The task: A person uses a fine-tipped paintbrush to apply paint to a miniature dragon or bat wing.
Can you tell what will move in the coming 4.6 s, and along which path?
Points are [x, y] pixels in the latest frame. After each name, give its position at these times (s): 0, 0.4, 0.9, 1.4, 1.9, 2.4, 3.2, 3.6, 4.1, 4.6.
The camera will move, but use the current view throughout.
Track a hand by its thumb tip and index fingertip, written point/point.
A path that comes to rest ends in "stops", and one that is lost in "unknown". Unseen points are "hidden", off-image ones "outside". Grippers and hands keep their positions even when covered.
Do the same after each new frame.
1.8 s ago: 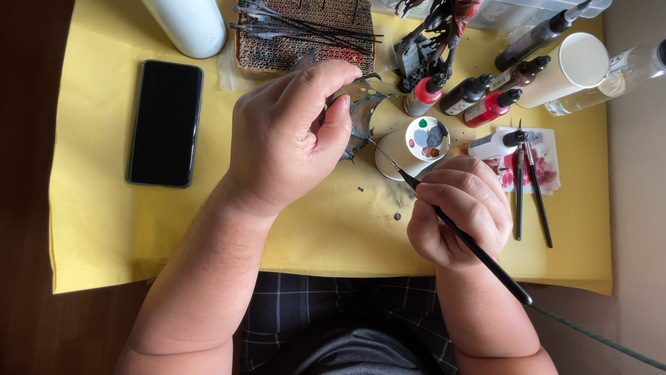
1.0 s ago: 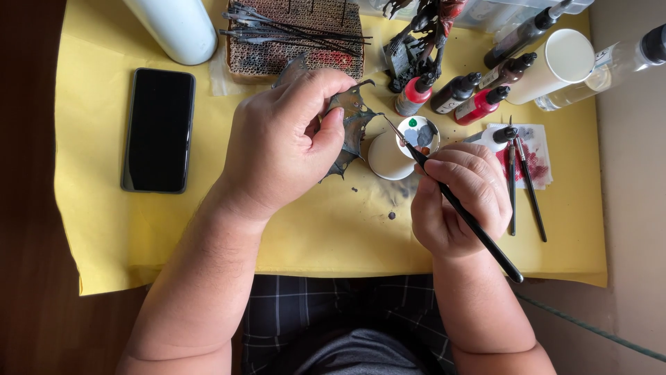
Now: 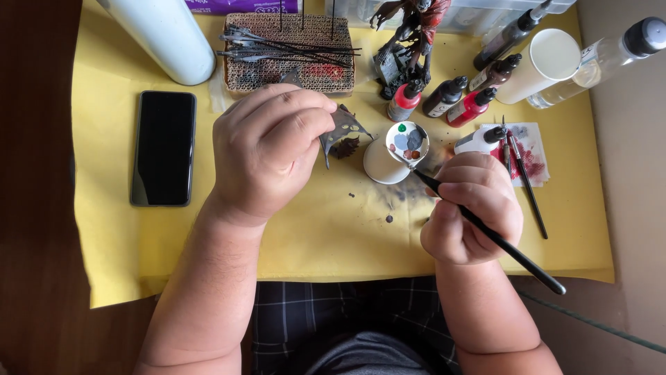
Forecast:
gray miniature bat wing: [339, 125] [341, 133] [341, 134] [334, 120] [354, 112] [359, 112] [358, 112] [359, 112] [358, 112] [356, 108]
black fine-tipped paintbrush: [476, 221] [455, 215] [454, 219] [474, 230] [468, 236] [461, 236] [463, 235] [460, 234] [440, 251] [421, 250]
left hand: [312, 103]/[327, 123] [318, 100]/[336, 123] [318, 101]/[336, 123] [300, 100]/[316, 121] [329, 121]/[327, 132] [332, 122]/[328, 135] [330, 122]/[329, 134] [332, 124]/[331, 135] [340, 125]/[340, 132] [340, 124]/[345, 130]
right hand: [450, 201]/[448, 192] [431, 195]/[430, 188] [428, 197]/[429, 190] [454, 213]/[449, 203] [442, 226]/[437, 212] [433, 224]/[430, 209] [436, 227]/[431, 210] [431, 224]/[428, 208] [411, 245]/[406, 230] [394, 244]/[386, 230]

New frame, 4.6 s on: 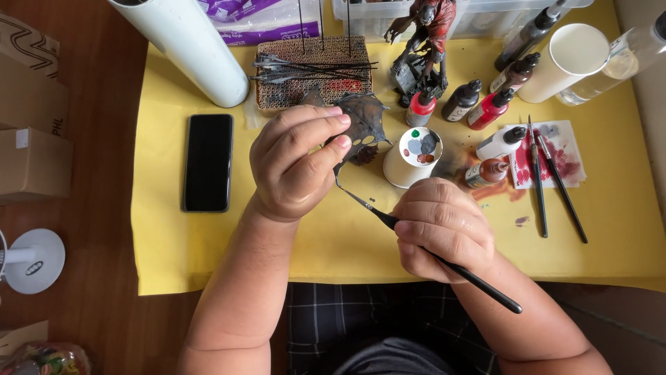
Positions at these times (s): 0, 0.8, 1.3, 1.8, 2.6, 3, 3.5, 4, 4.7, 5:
gray miniature bat wing: [359, 120] [361, 119] [363, 120] [355, 126] [349, 147] [351, 147] [352, 147] [353, 147] [354, 147] [347, 137]
black fine-tipped paintbrush: [429, 249] [430, 249] [432, 247] [460, 246] [449, 231] [448, 230] [453, 234] [447, 229] [445, 228] [546, 198]
left hand: [346, 134]/[351, 140] [347, 134]/[352, 137] [347, 131]/[353, 139] [344, 123]/[350, 131] [334, 123]/[350, 141] [336, 125]/[352, 139] [335, 124]/[354, 140] [331, 125]/[354, 139] [337, 125]/[352, 141] [331, 126]/[347, 130]
right hand: [403, 243]/[395, 230] [402, 241]/[394, 228] [405, 240]/[397, 225] [430, 239]/[426, 224] [427, 211]/[425, 203] [424, 210]/[422, 202] [429, 211]/[426, 205] [424, 210]/[422, 202] [420, 207]/[420, 199] [509, 164]/[502, 161]

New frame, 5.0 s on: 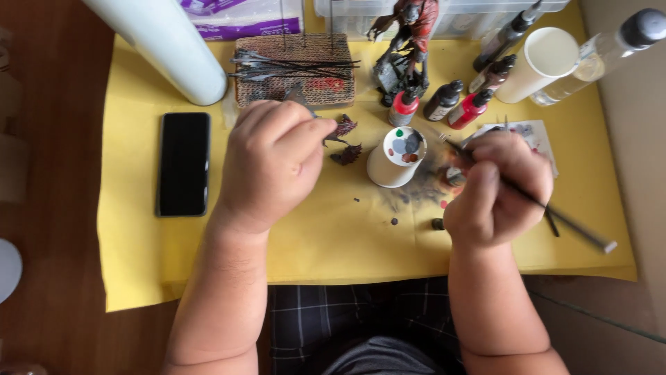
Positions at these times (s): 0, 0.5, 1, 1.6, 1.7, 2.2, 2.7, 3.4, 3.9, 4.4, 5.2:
gray miniature bat wing: [331, 135] [317, 129] [309, 116] [326, 142] [329, 146] [330, 159] [330, 161] [329, 161] [327, 160] [327, 160] [320, 141]
black fine-tipped paintbrush: [526, 194] [507, 135] [513, 147] [468, 222] [489, 231] [479, 236] [472, 233] [468, 232] [469, 231] [484, 228] [524, 146]
left hand: [314, 124]/[331, 128] [300, 110]/[305, 113] [290, 96]/[280, 90] [312, 130]/[293, 125] [309, 137]/[291, 131] [299, 130]/[286, 142] [301, 131]/[286, 144] [303, 132]/[287, 143] [307, 134]/[286, 144] [311, 141]/[288, 143] [317, 132]/[295, 130]
right hand: [491, 161]/[484, 158] [467, 135]/[463, 142] [479, 139]/[471, 145] [439, 219]/[441, 206] [461, 227]/[454, 216] [445, 230]/[431, 219] [437, 227]/[425, 214] [433, 225]/[420, 216] [434, 227]/[420, 214] [443, 222]/[432, 210] [474, 140]/[463, 148]

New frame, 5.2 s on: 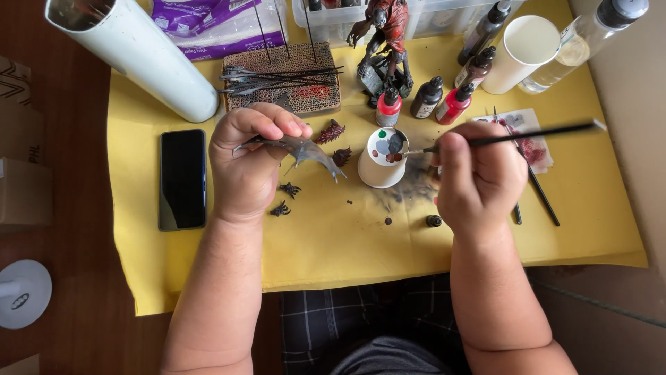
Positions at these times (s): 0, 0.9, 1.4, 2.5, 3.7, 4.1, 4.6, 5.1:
gray miniature bat wing: [302, 149] [308, 146] [308, 146] [296, 148] [297, 178] [297, 178] [295, 178] [316, 138]
black fine-tipped paintbrush: [502, 139] [447, 211] [446, 212] [480, 136] [451, 244] [448, 244] [445, 244] [466, 237]
left hand: [298, 141]/[276, 140] [312, 135]/[291, 143] [313, 135]/[291, 145] [281, 132]/[257, 125] [277, 154]/[262, 149] [279, 156]/[261, 148] [270, 151]/[259, 148] [296, 124]/[281, 118]
right hand: [452, 136]/[444, 145] [405, 203]/[392, 190] [403, 202]/[391, 188] [440, 133]/[437, 144] [410, 240]/[401, 229] [408, 240]/[397, 230] [405, 241]/[394, 229] [416, 215]/[417, 205]

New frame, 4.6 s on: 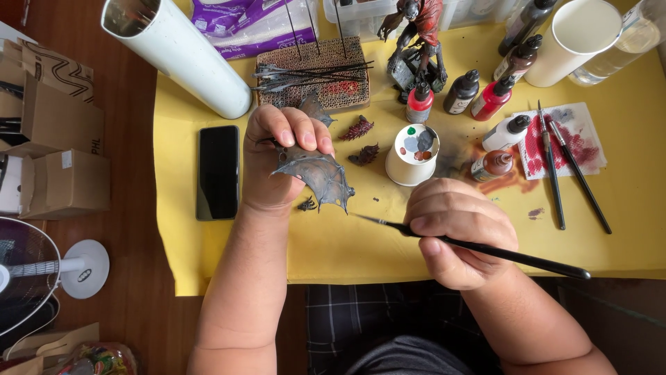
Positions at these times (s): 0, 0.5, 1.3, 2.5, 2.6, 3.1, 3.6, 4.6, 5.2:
gray miniature bat wing: [317, 174] [340, 135] [344, 135] [352, 138] [351, 137] [288, 151] [267, 241] [270, 218] [272, 216]
black fine-tipped paintbrush: [469, 246] [494, 240] [426, 232] [402, 228] [403, 229] [479, 261] [428, 352] [399, 325] [401, 319]
left hand: [293, 148]/[284, 145] [321, 121]/[307, 115] [319, 124]/[316, 116] [329, 127]/[324, 119] [329, 126]/[324, 119] [274, 125]/[280, 115] [289, 186]/[280, 188] [286, 176]/[282, 175] [289, 172]/[285, 173]
right hand: [426, 241]/[416, 228] [440, 214]/[442, 204] [388, 209]/[387, 201] [371, 207]/[366, 200] [373, 208]/[366, 200] [457, 268]/[450, 243] [377, 336]/[374, 321] [351, 293]/[349, 284] [352, 290]/[351, 281]

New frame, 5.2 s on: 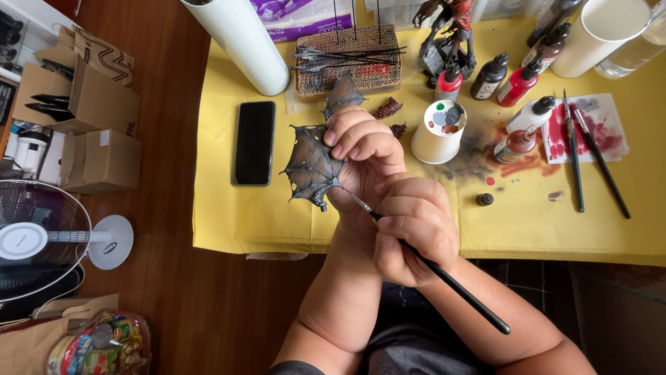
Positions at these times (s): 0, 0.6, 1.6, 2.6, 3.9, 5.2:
gray miniature bat wing: [312, 165] [308, 170] [314, 171] [337, 221] [386, 173] [401, 187]
black fine-tipped paintbrush: [425, 259] [428, 255] [413, 254] [464, 256] [506, 241] [508, 247]
left hand: [332, 124]/[327, 128] [324, 128]/[324, 134] [331, 126]/[328, 132] [328, 183]/[324, 185] [388, 191]/[375, 201] [395, 207]/[391, 215]
right hand: [382, 231]/[380, 225] [390, 226]/[388, 220] [379, 210]/[375, 213] [420, 250]/[455, 239] [515, 244]/[478, 207] [473, 212]/[468, 215]

